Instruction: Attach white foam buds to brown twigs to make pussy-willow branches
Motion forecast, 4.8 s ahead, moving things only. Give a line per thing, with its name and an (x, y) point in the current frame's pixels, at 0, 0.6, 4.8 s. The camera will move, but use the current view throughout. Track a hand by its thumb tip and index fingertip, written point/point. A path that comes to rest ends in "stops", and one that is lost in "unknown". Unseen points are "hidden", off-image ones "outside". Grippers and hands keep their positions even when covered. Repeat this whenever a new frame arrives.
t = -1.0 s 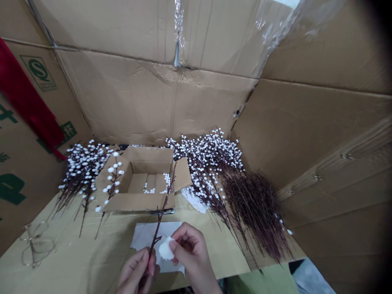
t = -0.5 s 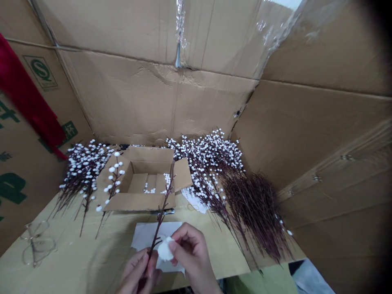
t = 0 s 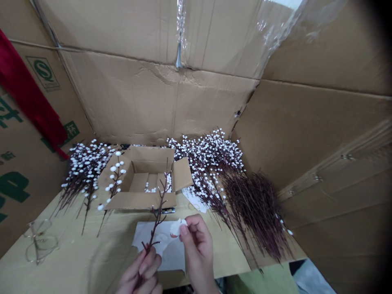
small white glue pad: (177, 228) (176, 227) (176, 253)
right hand: (181, 225)/(178, 231) (180, 223)/(178, 228) (180, 251)/(177, 260)

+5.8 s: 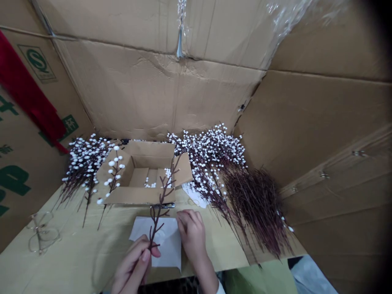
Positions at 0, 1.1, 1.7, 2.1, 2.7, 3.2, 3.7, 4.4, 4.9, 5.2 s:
brown branching twig: (160, 207) (190, 208) (169, 211) (163, 211) (163, 212) (163, 213) (161, 212) (159, 214) (147, 213) (136, 209)
white foam bud: hidden (146, 240) (165, 238) (165, 242) (166, 242) (165, 242) (165, 242) (164, 244) (138, 243) (133, 234)
left hand: (151, 250)/(159, 258) (146, 230)/(145, 230) (167, 238)/(162, 235) (168, 242)/(164, 240) (168, 242)/(167, 243) (169, 240)/(168, 242) (164, 243)/(170, 247) (160, 246)/(166, 246) (147, 241)/(145, 222) (139, 234)/(139, 232)
right hand: (180, 219)/(173, 219) (189, 222)/(185, 226) (174, 234)/(172, 249) (169, 239)/(170, 253) (168, 242)/(169, 255) (168, 242)/(169, 256) (168, 240)/(170, 256) (166, 241)/(166, 257) (148, 253)/(145, 253) (136, 253)/(137, 248)

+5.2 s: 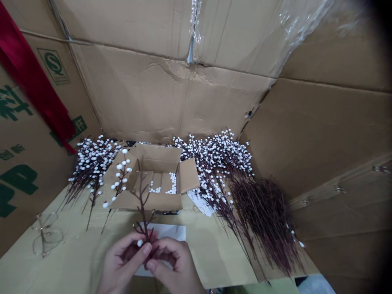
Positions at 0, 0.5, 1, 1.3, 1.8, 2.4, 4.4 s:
brown branching twig: (144, 216) (133, 201) (128, 199) (128, 199) (131, 198) (133, 199) hidden
left hand: (148, 244)/(146, 241) (134, 227)/(134, 224) (127, 224)/(128, 221) (128, 223)/(131, 219) (132, 223)/(135, 219) (136, 221)/(137, 219) unknown
right hand: (144, 264)/(144, 257) (167, 178)/(167, 175) (163, 185)/(164, 179) (164, 185)/(165, 180) unknown

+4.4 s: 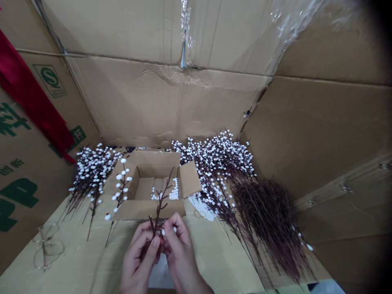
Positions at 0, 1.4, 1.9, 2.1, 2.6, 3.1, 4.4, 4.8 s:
brown branching twig: hidden (164, 214) (171, 216) (169, 215) (159, 214) (157, 217) (176, 225) (180, 242)
white foam bud: (164, 232) (166, 234) (165, 238) (166, 239) (164, 239) (165, 239) (172, 250) (175, 266)
right hand: (166, 222)/(167, 234) (168, 227)/(169, 230) (165, 233)/(171, 235) (167, 233)/(172, 236) (181, 220)/(178, 224) (184, 223)/(182, 232) (187, 232)/(180, 240) (187, 230)/(187, 237)

